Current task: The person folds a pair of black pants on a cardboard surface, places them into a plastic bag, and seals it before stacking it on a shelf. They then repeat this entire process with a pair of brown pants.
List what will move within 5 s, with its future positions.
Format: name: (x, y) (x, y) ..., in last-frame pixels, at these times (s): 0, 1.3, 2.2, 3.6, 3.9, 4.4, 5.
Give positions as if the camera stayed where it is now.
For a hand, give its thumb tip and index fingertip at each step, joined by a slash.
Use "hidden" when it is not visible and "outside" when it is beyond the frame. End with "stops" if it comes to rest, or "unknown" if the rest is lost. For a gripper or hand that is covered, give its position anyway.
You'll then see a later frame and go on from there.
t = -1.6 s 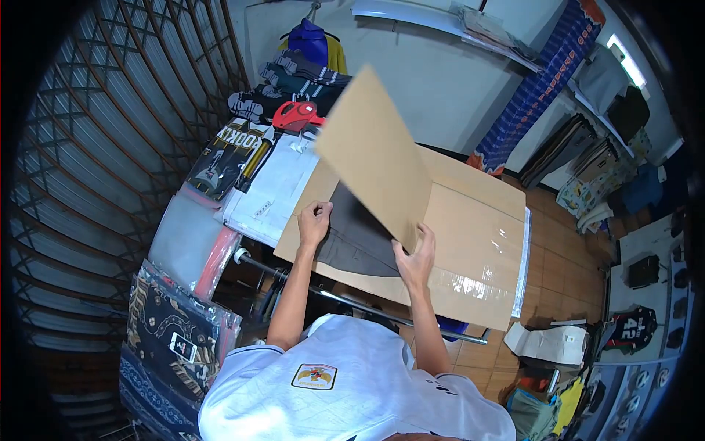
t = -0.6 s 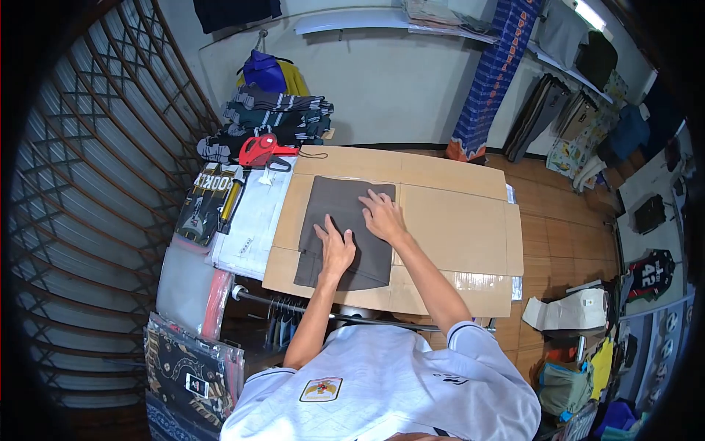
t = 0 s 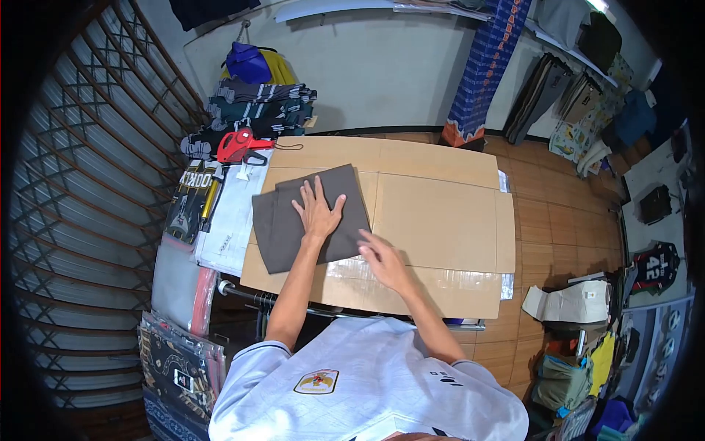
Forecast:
folded dark gray pants: (312, 218) (326, 212) stops
clear plastic zip bag: (181, 284) (181, 284) (176, 286) (243, 238) (321, 225) (403, 231) (439, 204)
left hand: (344, 198)/(314, 178) (336, 218)/(326, 203) (194, 287)/(187, 284) (261, 220)/(265, 217) (375, 208)/(379, 212) (463, 248)/(464, 230) (478, 256)/(488, 244)
right hand: (363, 250)/(365, 232) (445, 242)/(458, 226) (424, 220)/(441, 206) (427, 228)/(437, 213) (444, 238)/(452, 222) (487, 243)/(492, 228) (502, 235)/(508, 218)

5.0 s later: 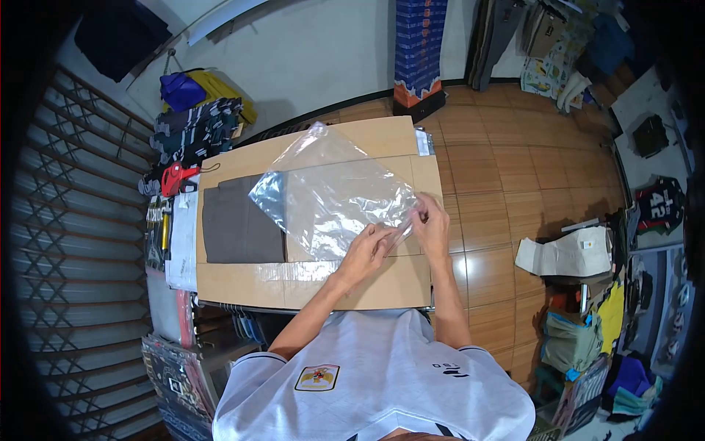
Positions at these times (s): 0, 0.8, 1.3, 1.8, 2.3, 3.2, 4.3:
folded dark gray pants: (243, 219) (243, 219) (243, 219) (243, 219) (243, 219) (244, 223) (274, 217)
clear plastic zip bag: (334, 193) (479, 184) (481, 204) (452, 209) (404, 225) (331, 235) (298, 231)
left hand: (381, 243)/(394, 227) (417, 164)/(422, 150) (448, 152)/(442, 146) (427, 148)/(423, 144) (361, 162)/(363, 157) (270, 185)/(279, 169) (298, 211)/(305, 187)
right hand: (416, 212)/(420, 190) (480, 239)/(487, 233) (463, 243)/(472, 239) (440, 255)/(451, 254) (368, 264)/(374, 265) (316, 258)/(324, 255) (306, 219)/(314, 222)

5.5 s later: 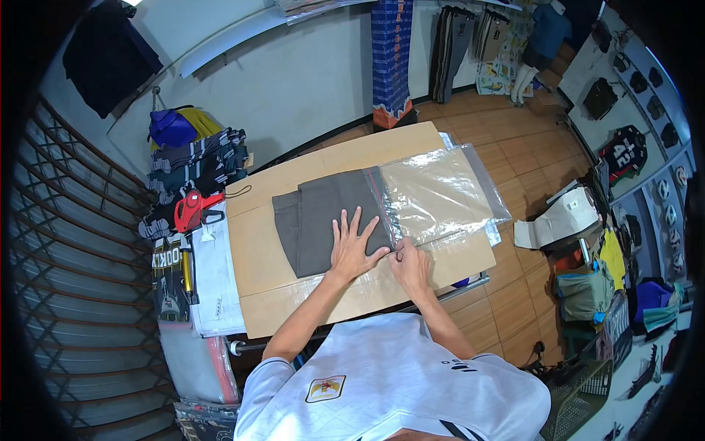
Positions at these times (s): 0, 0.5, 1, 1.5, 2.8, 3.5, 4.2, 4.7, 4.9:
folded dark gray pants: (333, 223) (357, 217) (359, 218) (402, 206) (455, 192) (454, 191) (573, 137) (465, 185) (427, 198)
clear plastic zip bag: (435, 196) (439, 197) (436, 195) (435, 197) (451, 192) (445, 195) (560, 140) (466, 195) (432, 208)
left hand: (387, 251)/(376, 217) (375, 221)/(365, 198) (358, 262)/(342, 227) (381, 249)/(377, 220) (423, 236)/(409, 200) (402, 243)/(382, 228) (408, 230)/(392, 216) (410, 247)/(386, 241) (407, 270)/(389, 264)
right hand: (395, 254)/(400, 249) (396, 251)/(399, 253) (394, 251)/(397, 254) (396, 250)/(399, 251) (506, 208)/(517, 203) (489, 183)/(487, 181) (583, 134)/(579, 122) (502, 154)/(487, 139) (433, 154)/(425, 141)

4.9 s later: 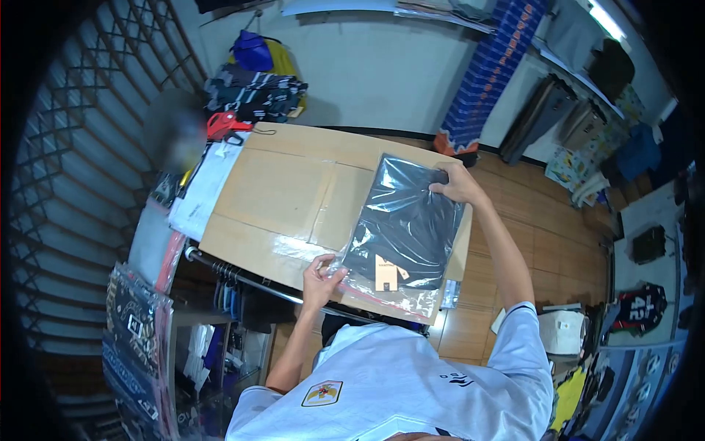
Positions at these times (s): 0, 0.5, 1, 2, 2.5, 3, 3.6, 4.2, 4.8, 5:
left hand: (345, 273)/(335, 258) (355, 270)/(351, 266) (360, 261)/(358, 251) (324, 267)/(320, 257) (328, 270)/(324, 260) (330, 272)/(326, 260) (334, 277)/(331, 256) (339, 279)/(342, 265) (344, 279)/(348, 271) (347, 281)/(351, 273)
right hand: (434, 186)/(435, 171) (447, 248)/(462, 234) (436, 303)/(439, 308) (421, 314)/(429, 314) (420, 313)/(431, 314) (416, 310)/(432, 311) (411, 309)/(431, 306) (408, 308)/(425, 305) (401, 307)/(419, 303) (400, 305)/(418, 301)

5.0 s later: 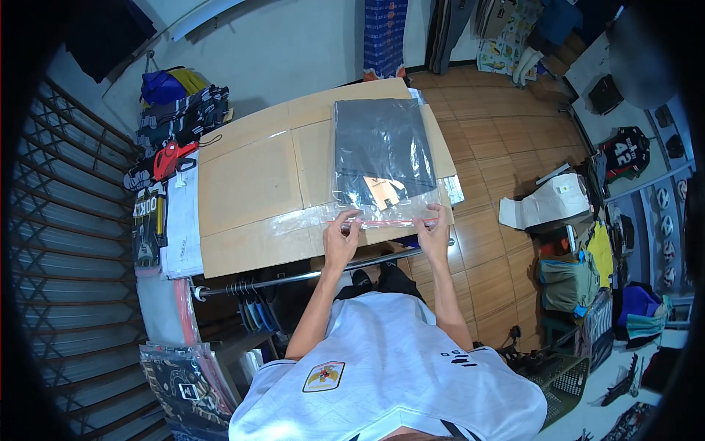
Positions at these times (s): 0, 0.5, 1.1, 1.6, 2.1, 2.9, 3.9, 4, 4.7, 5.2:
folded dark gray pants: (383, 151) (383, 151) (383, 152) (383, 152) (382, 153) (380, 152) (437, 188) (459, 198) (536, 155) (509, 81)
clear plastic zip bag: (384, 162) (384, 162) (384, 163) (384, 163) (383, 164) (381, 164) (438, 197) (460, 207) (536, 160) (510, 85)
left hand: (358, 221)/(357, 212) (362, 222)/(360, 216) (365, 221)/(364, 212) (370, 220)/(367, 213) (372, 221)/(369, 216) (330, 224)/(324, 217) (400, 202)/(387, 205) (428, 201)/(420, 202) (522, 141)/(521, 136) (493, 72)/(489, 68)
right hand: (416, 218)/(429, 207) (413, 220)/(426, 209) (408, 221)/(421, 213) (405, 221)/(418, 214) (402, 220)/(416, 214) (436, 217)/(456, 215) (477, 200)/(471, 183) (497, 208)/(489, 190) (556, 165)/(551, 163) (531, 92)/(528, 87)

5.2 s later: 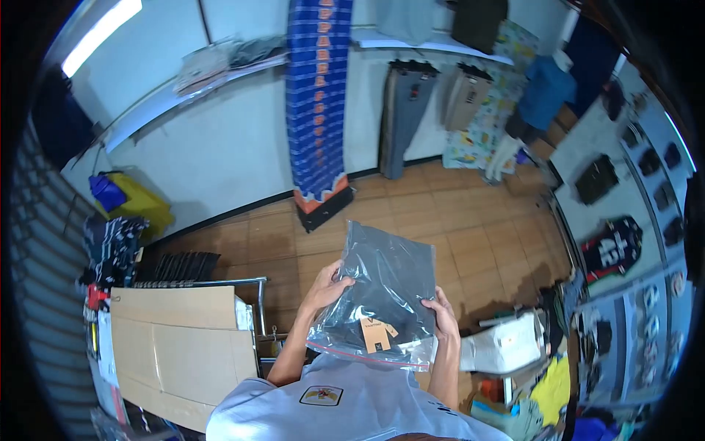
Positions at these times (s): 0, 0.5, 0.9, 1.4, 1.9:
folded dark gray pants: (382, 289) (330, 178) (292, 105) (255, 45) (255, 46)
clear plastic zip bag: (380, 298) (332, 185) (293, 109) (255, 50) (256, 50)
left hand: (351, 282)/(352, 269) (302, 182)/(302, 169) (267, 116)/(266, 109) (235, 46)/(235, 45) (234, 45)/(232, 40)
right hand: (422, 302)/(425, 285) (365, 174)/(364, 165) (321, 96)/(319, 91) (278, 34)/(282, 31) (278, 38)/(277, 34)

